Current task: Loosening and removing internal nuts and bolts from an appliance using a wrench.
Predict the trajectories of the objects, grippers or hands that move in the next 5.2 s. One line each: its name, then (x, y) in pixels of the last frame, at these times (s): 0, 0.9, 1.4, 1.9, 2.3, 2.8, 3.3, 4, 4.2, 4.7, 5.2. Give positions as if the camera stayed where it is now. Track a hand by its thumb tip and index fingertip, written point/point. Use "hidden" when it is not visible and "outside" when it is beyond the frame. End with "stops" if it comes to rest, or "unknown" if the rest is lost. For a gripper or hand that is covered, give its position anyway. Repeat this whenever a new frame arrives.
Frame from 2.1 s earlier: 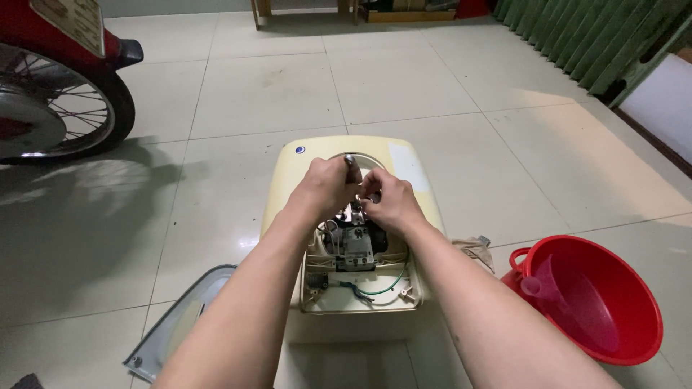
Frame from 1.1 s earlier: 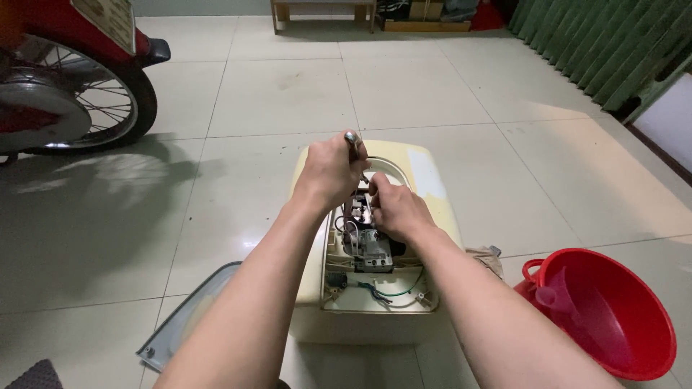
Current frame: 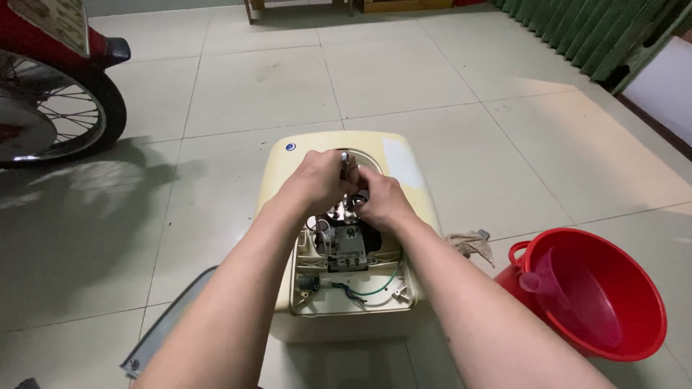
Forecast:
silver metal wrench: (347, 176) (324, 160) (326, 158) (331, 161) (333, 163) (341, 172) (349, 176) (331, 165) (328, 166) (329, 167) (338, 172)
left hand: (348, 186)/(353, 185) (332, 171)/(330, 167) (334, 169)/(334, 165) (335, 167)/(339, 165) (334, 168)/(340, 167) (346, 186)/(348, 179) (352, 187)/(352, 182) (337, 177)/(335, 171) (336, 177)/(334, 169) (336, 178)/(332, 173) (347, 184)/(343, 176)

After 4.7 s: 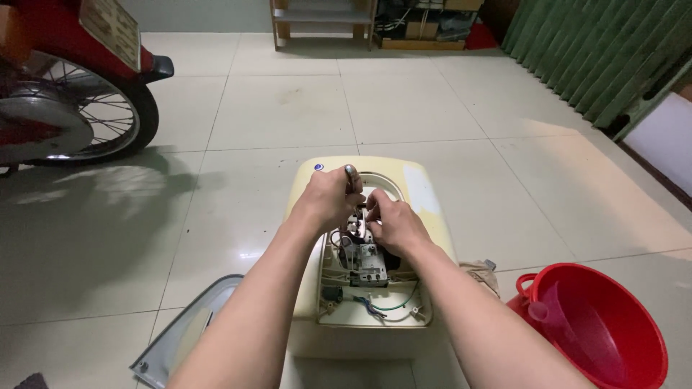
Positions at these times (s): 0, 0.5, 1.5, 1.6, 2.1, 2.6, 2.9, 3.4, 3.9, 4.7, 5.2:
silver metal wrench: (354, 188) (362, 193) (364, 192) (363, 193) (352, 178) (365, 190) (370, 192) (372, 196) (354, 180) (351, 183) (366, 196)
left hand: (360, 199)/(356, 194) (369, 205)/(366, 198) (367, 206)/(370, 209) (365, 205)/(370, 210) (354, 188)/(360, 186) (370, 203)/(369, 199) (374, 203)/(371, 199) (373, 208)/(372, 208) (357, 185)/(362, 193) (351, 191)/(360, 197) (370, 210)/(367, 209)
right hand: (376, 228)/(374, 212) (375, 229)/(375, 209) (372, 231)/(368, 222) (372, 231)/(369, 220) (373, 224)/(375, 219) (378, 229)/(378, 214) (371, 235)/(375, 216) (371, 238)/(377, 220) (371, 228)/(371, 221) (372, 232)/(367, 228) (378, 230)/(373, 216)

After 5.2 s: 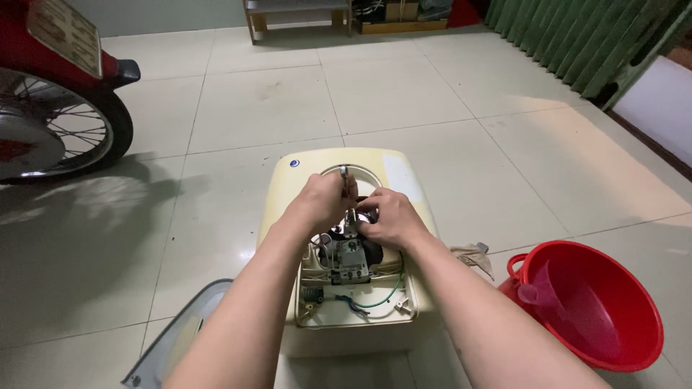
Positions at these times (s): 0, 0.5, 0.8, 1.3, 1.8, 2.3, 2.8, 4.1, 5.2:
silver metal wrench: (346, 190) (351, 185) (332, 172) (323, 171) (327, 174) (335, 177) (342, 188) (334, 176) (355, 192)
left hand: (351, 204)/(349, 204) (355, 198)/(351, 192) (341, 186)/(338, 182) (334, 182)/(331, 179) (334, 185)/(335, 182) (341, 191)/(345, 187) (352, 206)/(352, 202) (343, 189)/(341, 185) (359, 209)/(351, 201)
right hand: (362, 224)/(357, 210) (359, 227)/(363, 208) (361, 225)/(359, 204) (361, 221)/(356, 200) (361, 222)/(359, 197) (365, 227)/(359, 213) (369, 221)/(371, 200) (365, 227)/(359, 218) (369, 224)/(367, 210)

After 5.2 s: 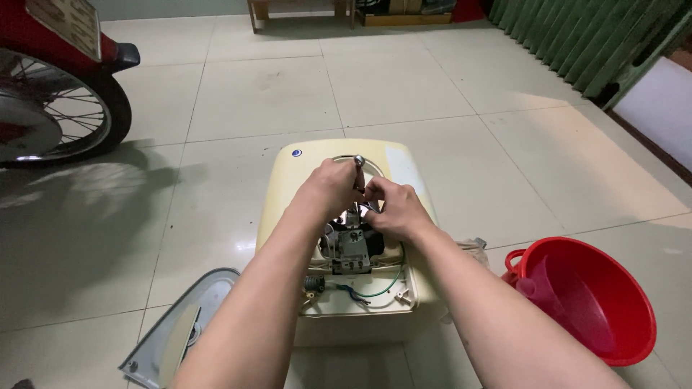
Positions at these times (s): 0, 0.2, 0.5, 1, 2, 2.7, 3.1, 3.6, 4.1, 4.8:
silver metal wrench: (358, 182) (355, 182) (351, 181) (344, 149) (350, 181) (358, 180) (357, 184) (362, 184) (356, 177) (354, 181)
left hand: (362, 199)/(354, 190) (360, 198)/(351, 192) (360, 193)/(353, 187) (358, 152)/(346, 152) (356, 191)/(353, 183) (359, 189)/(353, 177) (358, 195)/(358, 186) (363, 196)/(362, 186) (357, 190)/(354, 179) (359, 195)/(353, 182)

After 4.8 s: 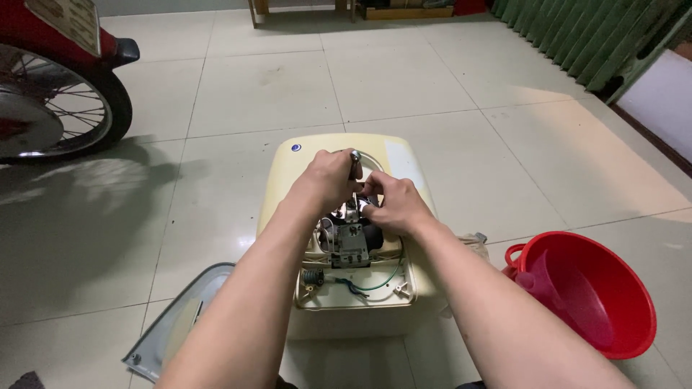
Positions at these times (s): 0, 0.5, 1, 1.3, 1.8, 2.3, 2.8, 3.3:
silver metal wrench: (355, 175) (354, 173) (341, 147) (338, 150) (353, 177) (356, 179) (352, 158) (333, 154)
left hand: (359, 189)/(353, 177) (360, 183)/(352, 171) (347, 146)/(338, 147) (346, 152)/(334, 153) (356, 184)/(353, 171) (358, 189)/(356, 176) (360, 165)/(350, 156) (343, 157)/(334, 148)
right hand: (369, 209)/(369, 196) (366, 213)/(367, 200) (359, 217)/(357, 205) (360, 217)/(358, 206) (374, 202)/(373, 191) (370, 205)/(367, 196) (366, 208)/(366, 199) (357, 206)/(361, 196)

